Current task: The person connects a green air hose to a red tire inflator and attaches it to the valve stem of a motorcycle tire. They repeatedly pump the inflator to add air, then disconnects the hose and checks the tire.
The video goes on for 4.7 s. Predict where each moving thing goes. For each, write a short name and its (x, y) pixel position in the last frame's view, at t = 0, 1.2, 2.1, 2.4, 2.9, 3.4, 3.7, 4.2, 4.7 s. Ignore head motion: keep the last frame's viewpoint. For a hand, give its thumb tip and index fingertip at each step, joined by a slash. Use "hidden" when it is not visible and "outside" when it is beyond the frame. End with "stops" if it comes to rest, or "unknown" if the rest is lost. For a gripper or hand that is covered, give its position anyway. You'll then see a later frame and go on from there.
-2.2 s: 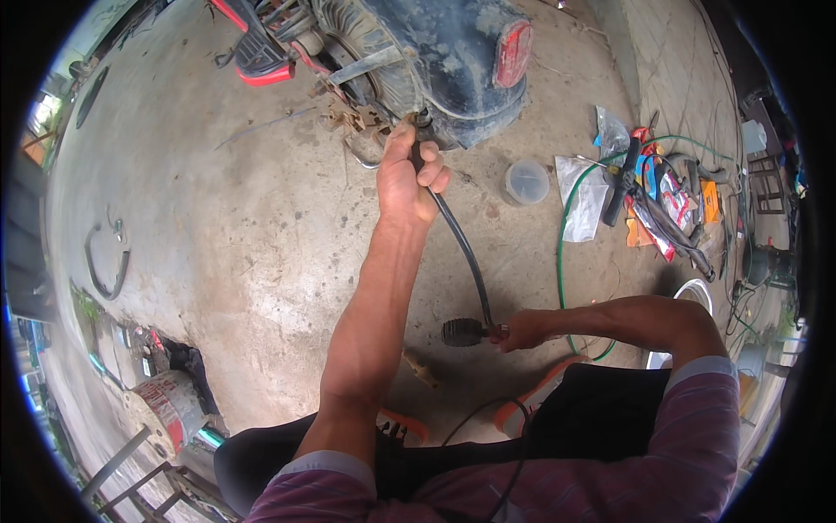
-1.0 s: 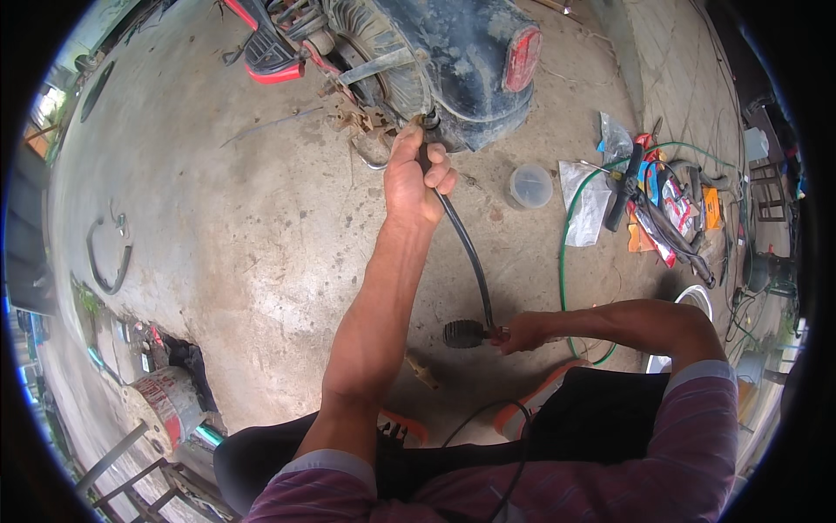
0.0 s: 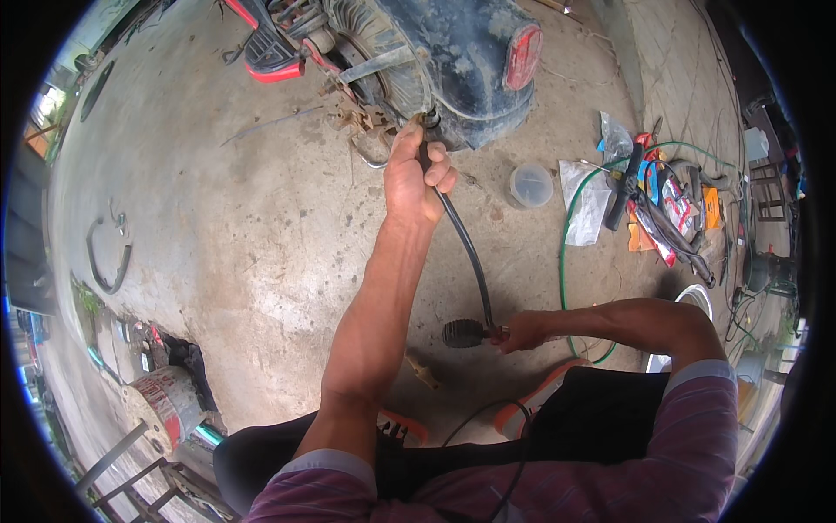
red tire inflator with gauge and black hose: (492, 335) (494, 335) (497, 320) (495, 318) (493, 317) stops
small metal valve core tool: (470, 186) (470, 186) (470, 186) (470, 186) (470, 186) (470, 173) (456, 187) (420, 181) (425, 148)
left hand: (412, 129)/(421, 130) (413, 131)/(423, 124) (344, 172)/(363, 170) (347, 174)/(364, 174) (353, 171)/(369, 176) (349, 165)/(346, 166) (399, 130)/(404, 135) (417, 117)/(420, 125) (418, 113)/(421, 121)
right hand: (504, 354)/(503, 346) (504, 354)/(504, 346) (473, 173)/(484, 168) (476, 151)/(481, 163) (480, 179)/(489, 183) (475, 186)/(475, 176) (460, 189)/(464, 177) (424, 180)/(419, 177) (429, 150)/(421, 156)

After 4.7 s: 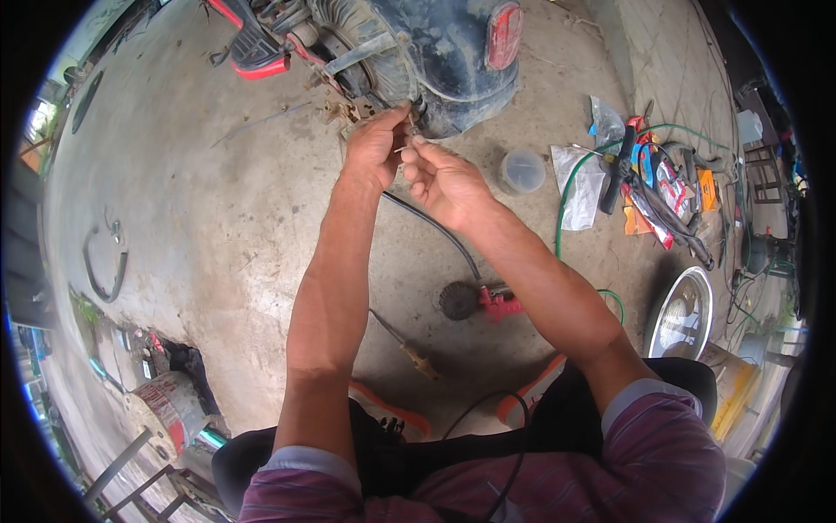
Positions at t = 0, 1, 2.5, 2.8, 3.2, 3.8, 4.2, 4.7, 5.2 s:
small metal valve core tool: (411, 135) (422, 154) (410, 132) stops
left hand: (405, 102)/(408, 111) (413, 159)/(411, 168) (404, 104)/(406, 112) stops
right hand: (417, 138)/(410, 145) (426, 153)/(429, 164) (417, 137)/(409, 141) (420, 132)/(410, 135) (423, 130)/(418, 131) (417, 135)/(412, 137) (414, 128)/(410, 133) (413, 132)/(405, 138) (415, 134)/(407, 140)

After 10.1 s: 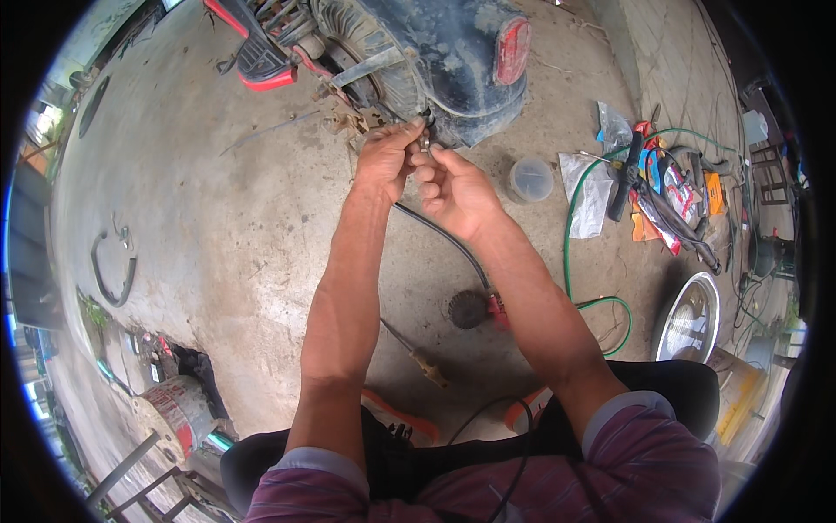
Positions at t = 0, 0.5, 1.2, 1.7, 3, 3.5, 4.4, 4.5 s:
red tire inflator with gauge and black hose: (495, 310) (495, 310) (495, 310) (495, 310) (497, 314) (532, 294) (515, 305) (515, 305)
green air hose: (567, 261) (567, 261) (567, 261) (567, 261) (567, 261) (612, 202) (601, 196) (600, 195)
left hand: (419, 116)/(420, 129) (418, 116)/(420, 129) (417, 116)/(420, 130) (398, 132)/(412, 143) (399, 150)/(405, 155) (415, 147)/(422, 170) (406, 119)/(385, 139) (407, 118)/(386, 138)
right hand: (429, 145)/(423, 160) (427, 145)/(421, 161) (418, 147)/(433, 162) (419, 151)/(426, 160) (525, 332)/(508, 298) (549, 282)/(536, 270) (541, 299)/(527, 288) (541, 300)/(526, 289)

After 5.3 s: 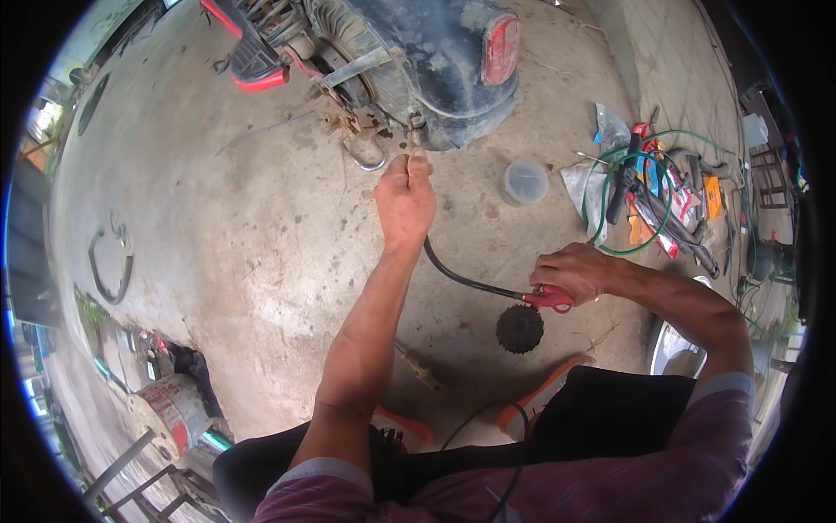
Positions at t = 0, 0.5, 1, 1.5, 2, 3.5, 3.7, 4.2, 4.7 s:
red tire inflator with gauge and black hose: (533, 299) (532, 288) (533, 282) (536, 279) (536, 254) (543, 262) (540, 267) (504, 278) (494, 295)
green air hose: (605, 190) (605, 185) (608, 177) (609, 177) (609, 153) (613, 173) (609, 175) (601, 198) (601, 198)
left hand: (416, 154)/(423, 173) (419, 145)/(419, 165) (424, 146)/(412, 154) (413, 139)/(419, 151) (411, 139)/(398, 127) (388, 132)/(395, 117) (388, 132)/(396, 117) (389, 135)/(397, 139) (388, 122)/(397, 127)
right hand: (557, 299)/(539, 284) (560, 290)/(541, 272) (562, 282)/(544, 267) (565, 282)/(547, 267) (569, 262)/(549, 237) (572, 272)/(555, 255) (564, 280)/(549, 262) (508, 267)/(499, 234) (403, 166)/(395, 176)

